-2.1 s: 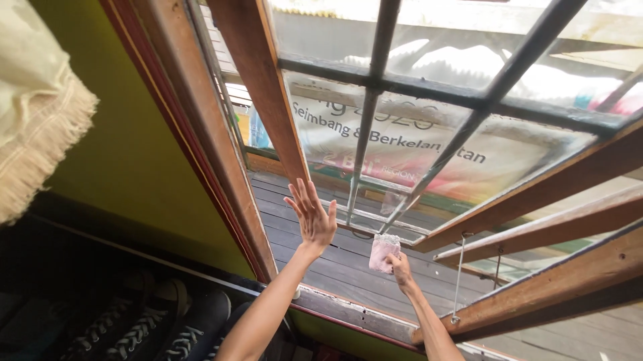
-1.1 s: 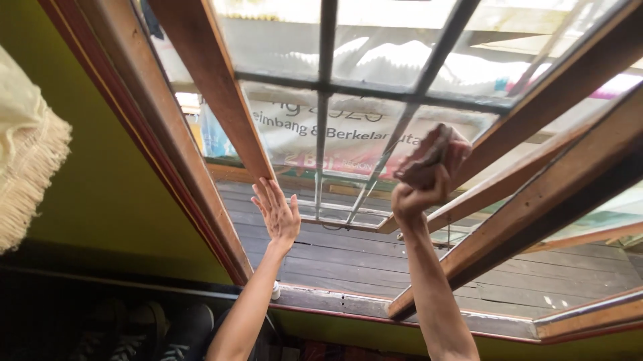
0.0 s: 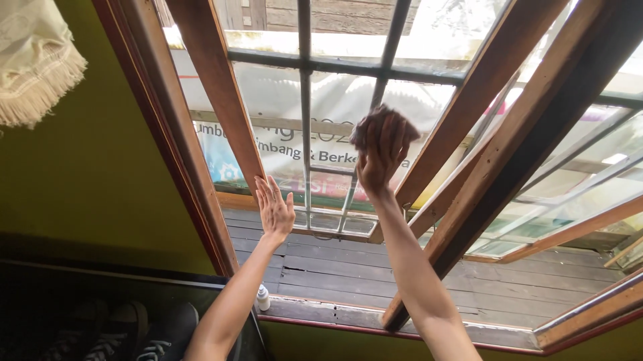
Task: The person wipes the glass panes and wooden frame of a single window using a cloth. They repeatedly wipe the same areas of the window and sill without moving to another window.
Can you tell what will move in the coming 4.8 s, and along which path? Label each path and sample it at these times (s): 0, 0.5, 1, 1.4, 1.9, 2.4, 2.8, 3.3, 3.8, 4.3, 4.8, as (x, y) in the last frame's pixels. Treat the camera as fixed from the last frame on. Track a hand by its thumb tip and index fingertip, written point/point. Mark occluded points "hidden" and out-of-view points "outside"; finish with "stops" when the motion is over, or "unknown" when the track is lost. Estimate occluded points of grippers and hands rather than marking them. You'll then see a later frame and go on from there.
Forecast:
pale pink cloth: (385, 128) (401, 81) (375, 136) (389, 105) (386, 126) (398, 95) (383, 140) (403, 90) (402, 84) (359, 194) (408, 102)
right hand: (362, 143)/(369, 123) (365, 89)/(382, 74) (357, 148)/(361, 126) (361, 120)/(375, 94) (362, 139)/(380, 117) (374, 108)/(388, 79) (364, 149)/(371, 127) (369, 97)/(387, 76) (374, 96)/(389, 69) (344, 200)/(350, 186) (387, 114)/(401, 87)

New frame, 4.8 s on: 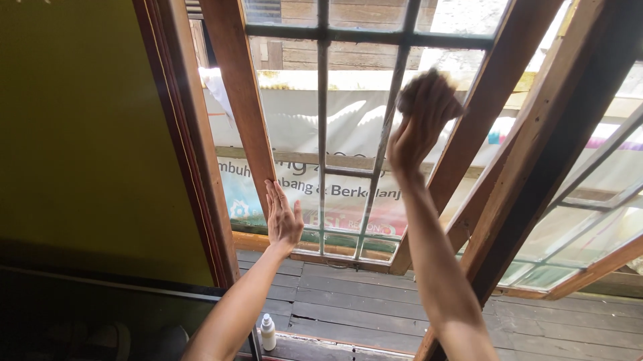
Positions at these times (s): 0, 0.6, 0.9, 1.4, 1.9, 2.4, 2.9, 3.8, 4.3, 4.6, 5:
pale pink cloth: (429, 97) (383, 229) (393, 201) (447, 75) (396, 228) (383, 266) (391, 263) (360, 280) (363, 266) (353, 284) (351, 261)
wood-framed glass window sash: (357, 105) (357, 105) (357, 105) (357, 105) (357, 105) (357, 127) (358, 135) (363, 144) (359, 150) stops
left hand: (296, 201)/(275, 181) (299, 200)/(277, 180) (298, 200)/(277, 180) (298, 201)/(274, 183) (301, 204)/(280, 184) (302, 209)/(280, 189) (302, 211)/(282, 191) (305, 218)/(283, 200) stops
right hand: (407, 111)/(420, 83) (368, 233)/(377, 220) (377, 204)/(386, 190) (424, 86)/(447, 67) (384, 231)/(397, 220) (381, 268)/(382, 266) (384, 256)/(379, 256) (379, 274)/(364, 276) (369, 265)/(369, 258) (362, 282)/(353, 281) (361, 264)/(351, 257)

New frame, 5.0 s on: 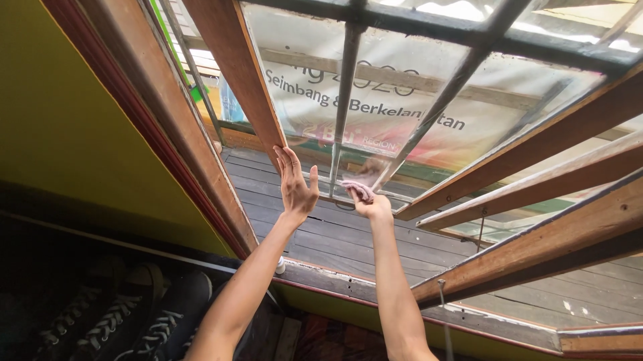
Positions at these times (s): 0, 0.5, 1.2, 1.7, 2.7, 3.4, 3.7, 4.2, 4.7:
pale pink cloth: (359, 191) (341, 199) (339, 197) (320, 184) (319, 191) (330, 193) (346, 185) (350, 211) (413, 220)
wood-framed glass window sash: (392, 95) (398, 92) (402, 95) (402, 93) (390, 89) (397, 88) (400, 87) (399, 94) (408, 97)
left hand: (314, 167)/(287, 145) (316, 168)/(290, 145) (307, 169)/(292, 143) (300, 169)/(292, 144) (293, 167)/(291, 144) (298, 165)/(293, 141) (298, 165)/(293, 142) (301, 165)/(296, 143) (316, 171)/(298, 140)
right hand: (369, 194)/(360, 186) (351, 200)/(341, 195) (345, 195)/(342, 190) (325, 187)/(320, 181) (325, 191)/(322, 188) (340, 193)/(334, 189) (354, 182)/(348, 179) (359, 212)/(358, 213) (410, 217)/(414, 212)

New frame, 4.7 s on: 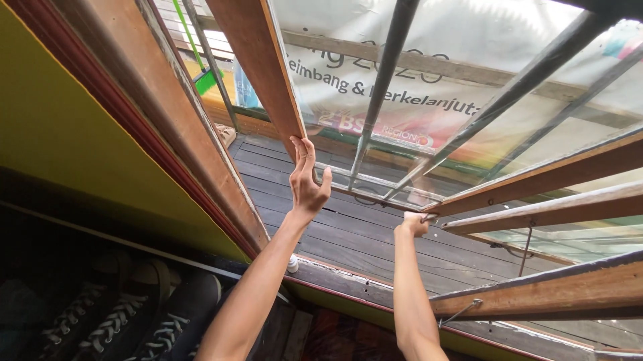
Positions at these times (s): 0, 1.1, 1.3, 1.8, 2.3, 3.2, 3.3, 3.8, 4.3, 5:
pale pink cloth: (426, 218) (362, 213) (378, 218) (365, 204) (331, 209) (346, 198) (345, 199) (374, 198) (346, 217) (331, 184)
wood-framed glass window sash: (434, 95) (432, 94) (435, 93) (434, 92) (435, 90) (431, 96) (431, 100) (435, 99) (434, 104) (428, 108)
right hand: (423, 215)/(427, 210) (367, 214)/(368, 209) (383, 219)/(386, 216) (370, 205)/(373, 196) (337, 211)/(339, 203) (346, 199)/(351, 193) (345, 201)/(349, 194) (368, 210)/(371, 195) (353, 217)/(352, 214) (344, 185)/(350, 184)

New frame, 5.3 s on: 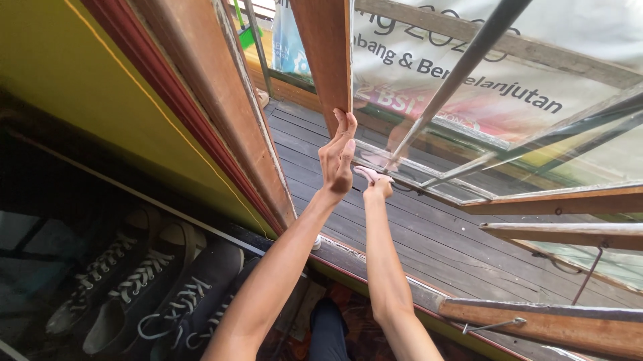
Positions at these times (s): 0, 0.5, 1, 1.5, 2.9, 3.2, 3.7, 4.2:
pale pink cloth: (370, 175) (353, 165) (349, 165) (354, 158) (369, 174) (358, 168) (363, 172) (353, 178)
wood-framed glass window sash: (497, 92) (499, 93) (501, 90) (509, 86) (523, 82) (519, 80) (512, 86) (512, 87)
right hand: (384, 171)/(388, 174) (357, 160)/(353, 154) (350, 167)/(344, 161) (352, 157)/(350, 143) (386, 170)/(391, 170) (375, 170)/(382, 168) (375, 166)/(382, 162) (350, 178)/(354, 175)

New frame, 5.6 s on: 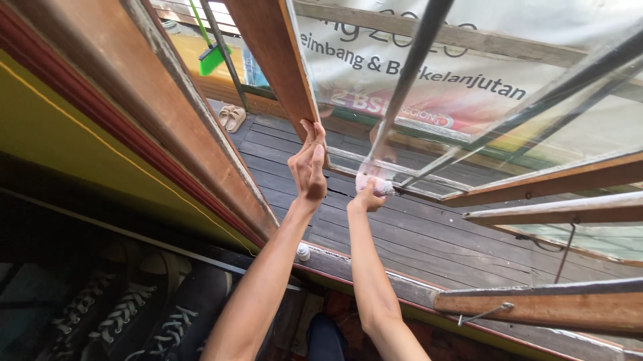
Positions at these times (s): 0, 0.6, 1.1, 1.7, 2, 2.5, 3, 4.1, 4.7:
pale pink cloth: (374, 185) (363, 184) (439, 216) (490, 194) (459, 200) (422, 201) (393, 215) (476, 212) (486, 211)
wood-framed glass window sash: (457, 88) (459, 88) (455, 83) (452, 76) (449, 78) (445, 82) stops
right hand: (373, 173)/(384, 186) (363, 174)/(373, 184) (441, 208)/(446, 218) (475, 187)/(483, 186) (451, 200)/(476, 204) (421, 198)/(422, 195) (399, 214)/(402, 208) (477, 212)/(481, 220) (482, 206)/(495, 206)

